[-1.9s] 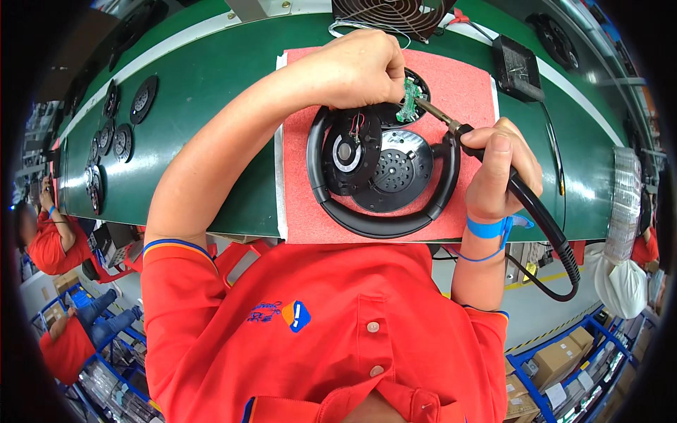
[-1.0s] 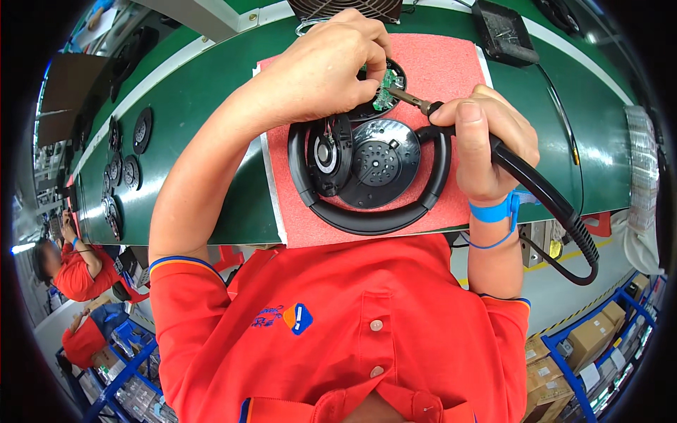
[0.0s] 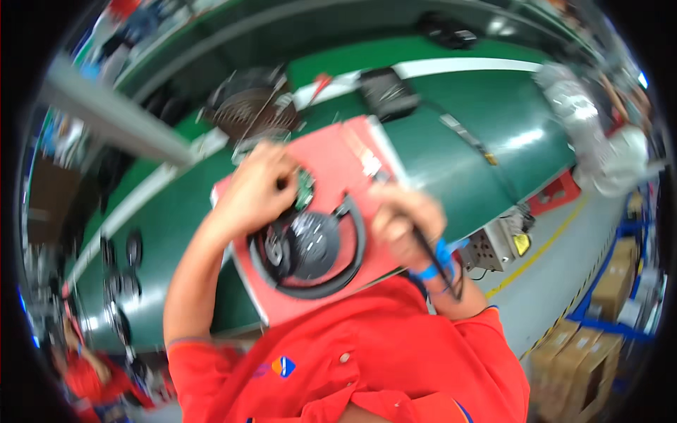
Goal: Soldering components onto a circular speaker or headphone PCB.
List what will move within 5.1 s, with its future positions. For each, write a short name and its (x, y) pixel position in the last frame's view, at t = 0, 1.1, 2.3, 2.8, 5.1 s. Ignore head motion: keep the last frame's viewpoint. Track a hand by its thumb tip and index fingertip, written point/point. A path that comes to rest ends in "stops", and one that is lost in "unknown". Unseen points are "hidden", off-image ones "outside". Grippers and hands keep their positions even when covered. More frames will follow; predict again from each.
black soldering iron: (402, 209) (424, 41) (457, 107) (454, 109) (415, 149)
black headphones with exposed circuit board: (308, 238) (396, 11) (471, 31) stops
left hand: (289, 186)/(284, 186) (271, 192)/(272, 189) (263, 198)/(265, 194) (262, 200)/(263, 196) (142, 307)/(132, 285)
right hand: (386, 239)/(368, 197) (409, 51)/(413, 31) (444, 103)/(450, 90) (440, 109)/(446, 97) (403, 148)/(406, 127)

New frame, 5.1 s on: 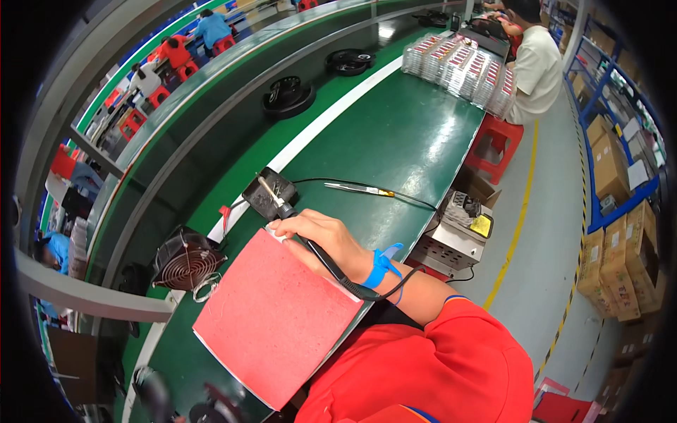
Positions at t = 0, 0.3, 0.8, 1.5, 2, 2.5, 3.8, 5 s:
black soldering iron: (303, 235) (313, 225) (313, 231) (287, 262) (264, 286) (264, 282) (270, 266) (269, 266)
black headphones with exposed circuit board: (196, 404) (233, 337) (252, 332) (279, 335) (286, 336) (285, 333) (283, 342) (283, 342)
round black speaker plate with wires: (157, 384) (157, 384) (157, 384) (157, 384) (156, 390) (167, 378) (256, 364) (253, 365)
left hand: outside/(169, 415) (213, 359)/(215, 346) (229, 315)/(224, 309) (242, 309)/(234, 306) (164, 380)/(153, 376) (182, 383)/(173, 376) (249, 303)/(254, 303) (246, 297)/(251, 292)
right hand: (296, 238)/(283, 224) (299, 228)/(292, 217) (298, 229)/(291, 222) (281, 269)/(268, 272) (269, 295)/(251, 299) (268, 290)/(248, 294) (261, 291)/(245, 267) (261, 290)/(246, 264)

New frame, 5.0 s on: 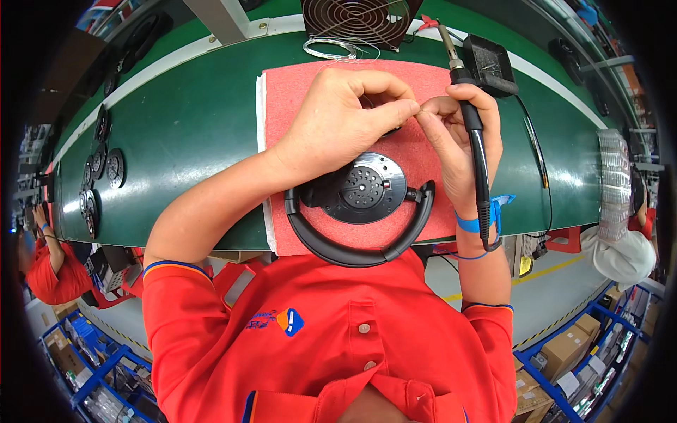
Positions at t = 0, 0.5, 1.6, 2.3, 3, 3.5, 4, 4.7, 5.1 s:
black soldering iron: (470, 114) (447, 120) (464, 156) (459, 156) (466, 158) (464, 159) (473, 160) (483, 163) (467, 163)
round black speaker plate with wires: (326, 182) (322, 177) (322, 168) stops
left hand: (411, 107)/(412, 108) (389, 99)/(383, 94) (375, 101)/(370, 101) (373, 99)/(368, 98) (376, 103)/(373, 102) (379, 102)/(372, 103) (379, 102)/(373, 101) (380, 108)/(380, 104) (379, 108)/(379, 103)
right hand: (423, 118)/(447, 84) (406, 128)/(423, 96) (476, 141)/(451, 146) (463, 136)/(444, 144) (481, 150)/(452, 149) (471, 142)/(449, 145) (487, 143)/(456, 148) (495, 143)/(467, 146) (476, 142)/(451, 151)

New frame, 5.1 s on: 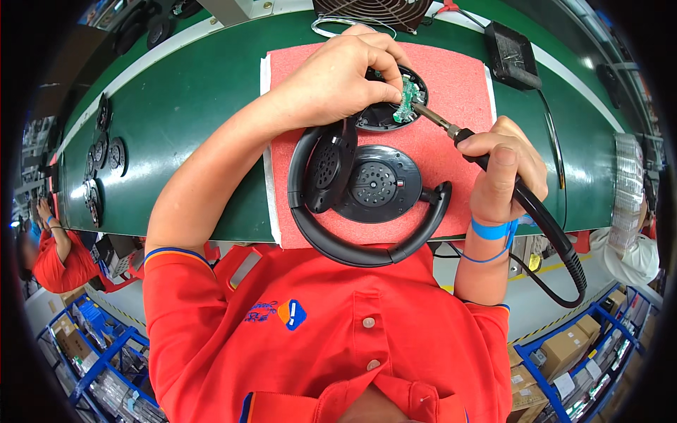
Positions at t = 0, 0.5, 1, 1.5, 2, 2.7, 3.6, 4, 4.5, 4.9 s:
right hand: (501, 143)/(471, 148) (485, 141)/(462, 144) (503, 145)/(473, 148) (509, 146)/(476, 148) (499, 141)/(476, 146) (484, 137)/(461, 141) (491, 137)/(466, 141) (482, 132)/(461, 138) (489, 135)/(466, 142) (492, 136)/(469, 143)

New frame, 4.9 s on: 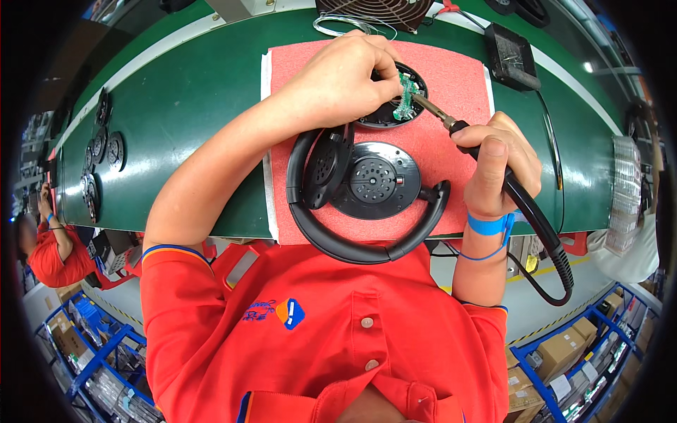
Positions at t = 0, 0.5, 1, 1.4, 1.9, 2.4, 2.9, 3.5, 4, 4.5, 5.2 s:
black soldering iron: (484, 158) (479, 155) (480, 153) (494, 157) (443, 241) (514, 171) (483, 160) (499, 164) (431, 238) (605, 165) (579, 84)
black headphones with exposed circuit board: (369, 167) (369, 167) (369, 167) (369, 167) (369, 165) (371, 166) (371, 166) (371, 166) (369, 162) (558, 68) (578, 31)
round black speaker plate with wires: (328, 164) (325, 163) (323, 160) (321, 161) (330, 156) (326, 155) (320, 159) (320, 159) (326, 154) (526, 52) hidden
left hand: (394, 88)/(386, 85) (391, 90)/(386, 84) (391, 90)/(385, 82) (392, 90)/(383, 83) (395, 87)/(390, 83) (394, 87)/(384, 86) (389, 88)/(376, 87) (388, 87)/(377, 87) (366, 66)/(366, 69) (211, 2)/outside (67, 124)/(65, 113)
right hand: (491, 133)/(468, 141) (477, 129)/(459, 133) (462, 126)/(458, 136) (486, 131)/(474, 124) (394, 263)/(430, 247) (529, 165)/(500, 140) (480, 140)/(460, 137) (507, 162)/(480, 135) (405, 261)/(423, 259) (561, 158)/(590, 158) (566, 70)/(569, 56)

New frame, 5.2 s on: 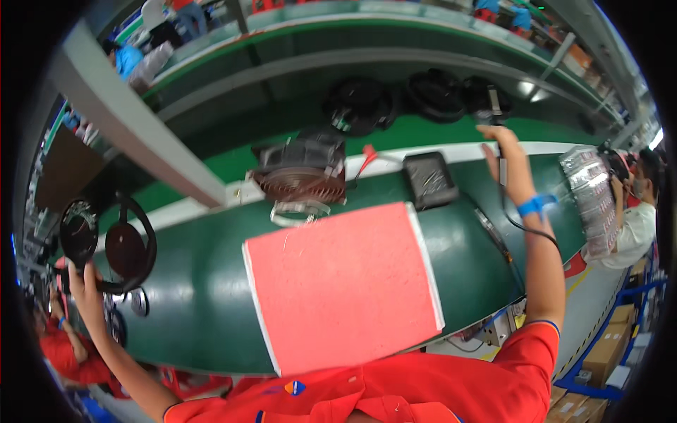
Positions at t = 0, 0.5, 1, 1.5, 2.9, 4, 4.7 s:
black soldering iron: (501, 153) (454, 278) (391, 283) (375, 278) (407, 258) (403, 255) (399, 257)
black headphones with exposed circuit board: (111, 243) (331, 309) (344, 329) (348, 314) (333, 330) stops
round black speaker plate with wires: (140, 301) (140, 301) (140, 301) (126, 274) (306, 337) stops
left hand: (91, 260)/(87, 248) (287, 287)/(278, 277) (332, 305)/(320, 283) (145, 260)/(139, 264) (347, 277)/(350, 275) (350, 271)/(352, 268) (348, 270)/(349, 269)
right hand: (487, 147)/(485, 133) (426, 281)/(428, 279) (373, 290)/(370, 285) (363, 280)/(353, 281) (363, 267)/(376, 250) stops

